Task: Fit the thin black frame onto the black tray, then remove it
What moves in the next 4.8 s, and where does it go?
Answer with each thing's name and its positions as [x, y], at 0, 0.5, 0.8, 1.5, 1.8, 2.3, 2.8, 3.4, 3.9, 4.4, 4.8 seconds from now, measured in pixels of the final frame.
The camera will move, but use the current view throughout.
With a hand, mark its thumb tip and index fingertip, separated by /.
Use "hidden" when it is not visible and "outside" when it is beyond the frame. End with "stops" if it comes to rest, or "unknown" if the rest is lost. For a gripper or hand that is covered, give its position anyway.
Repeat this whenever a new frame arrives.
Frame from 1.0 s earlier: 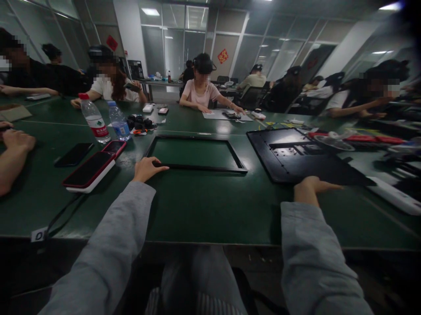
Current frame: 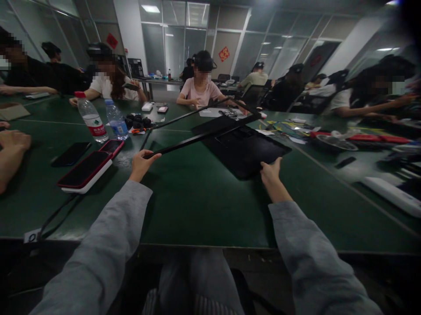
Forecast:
thin black rectangular frame: [197, 125] [202, 140] [201, 142] [202, 147] [199, 145] stops
black plastic tray: [236, 148] [202, 144] [202, 144] [202, 147] [199, 146] stops
left hand: [159, 155]/[153, 154] [165, 160]/[157, 157] [167, 160]/[161, 156] [165, 152]/[159, 148] [153, 151]/[149, 148] [148, 155]/[147, 156] [149, 154]/[148, 156] [151, 152]/[146, 160] [161, 159]/[154, 163] stops

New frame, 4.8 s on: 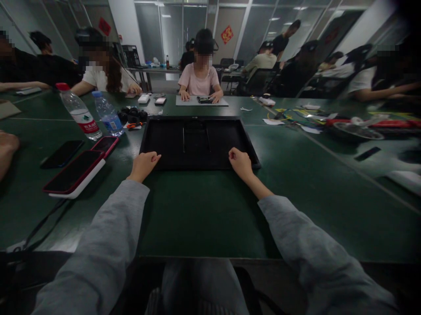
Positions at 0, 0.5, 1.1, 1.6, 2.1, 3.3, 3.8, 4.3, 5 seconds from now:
thin black rectangular frame: [197, 142] [197, 142] [197, 142] [196, 143] [196, 149] [282, 139] [299, 130] [328, 116] [240, 130]
black plastic tray: [197, 143] [197, 143] [197, 143] [196, 143] [196, 150] [281, 141] [294, 144] [312, 148] [312, 148]
left hand: [159, 157]/[151, 163] [159, 157]/[150, 162] [159, 156]/[150, 161] [142, 147]/[140, 149] [138, 149]/[139, 153] [135, 152]/[125, 160] [135, 152]/[125, 159] [136, 151]/[126, 158] [147, 144]/[137, 138]
right hand: [232, 158]/[230, 159] [233, 157]/[231, 159] [242, 149]/[242, 153] [249, 149]/[254, 146] [249, 159]/[250, 150] [311, 163]/[340, 159] unknown

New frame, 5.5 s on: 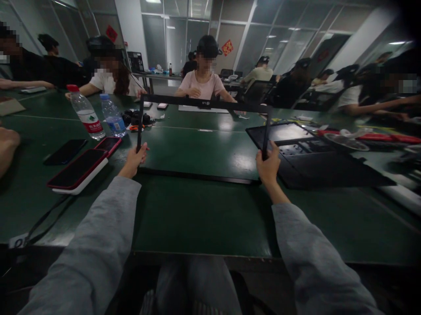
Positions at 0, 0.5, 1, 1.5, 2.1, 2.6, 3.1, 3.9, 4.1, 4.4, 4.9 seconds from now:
thin black rectangular frame: [203, 140] [193, 148] [193, 154] [192, 155] [192, 155] [193, 154] [194, 153] [196, 153] [196, 153] [197, 152] [200, 152]
left hand: [151, 142]/[147, 149] [146, 153]/[145, 155] [147, 157]/[145, 161] [147, 157]/[144, 161] [149, 150]/[141, 158] [156, 152]/[146, 162] [156, 150]/[151, 161] [158, 155]/[158, 153] [161, 156]/[156, 160] [159, 154]/[162, 150] [170, 168]/[168, 162]
right hand: [260, 152]/[270, 142] [245, 162]/[244, 154] [245, 163]/[243, 158] [243, 161]/[242, 156] [244, 164]/[241, 155] [245, 164]/[243, 155] [245, 164]/[244, 155] [247, 163]/[246, 155] [247, 163]/[247, 155] [248, 162]/[249, 155] [251, 162]/[253, 156]

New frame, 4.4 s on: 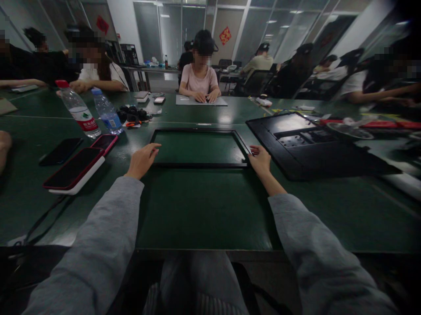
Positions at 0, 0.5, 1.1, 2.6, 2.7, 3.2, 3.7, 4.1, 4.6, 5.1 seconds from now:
left hand: [156, 151]/[160, 146] [169, 164]/[166, 158] stops

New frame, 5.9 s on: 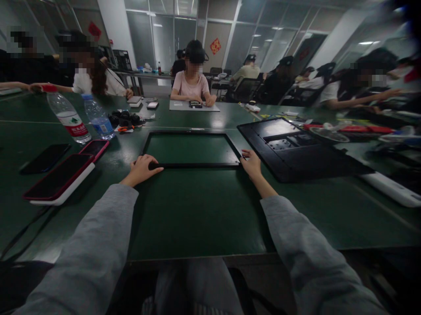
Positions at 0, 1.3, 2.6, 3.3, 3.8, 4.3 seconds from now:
thin black rectangular frame: [189, 149] [189, 146] [183, 81] [172, 63] [198, 102] [201, 140]
black plastic tray: [290, 149] [290, 149] hidden [275, 143] [206, 143] [194, 147]
left hand: [162, 168]/[157, 165] [160, 165]/[154, 163] [146, 143]/[143, 150] [138, 141]/[136, 147] [148, 148]/[142, 149] [159, 162]/[153, 158]
right hand: [241, 159]/[241, 151] [244, 149]/[243, 149] unknown

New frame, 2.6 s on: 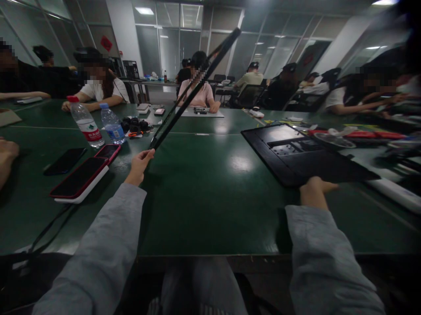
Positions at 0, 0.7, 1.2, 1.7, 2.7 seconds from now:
thin black rectangular frame: [191, 92] [182, 77] [204, 110] [207, 146] [199, 152]
black plastic tray: hidden [278, 148] [211, 148] [200, 152] [200, 152]
left hand: [156, 148]/[153, 154] [149, 145]/[147, 152] [158, 152]/[152, 153] [167, 165]/[162, 162] [157, 159]/[154, 158]

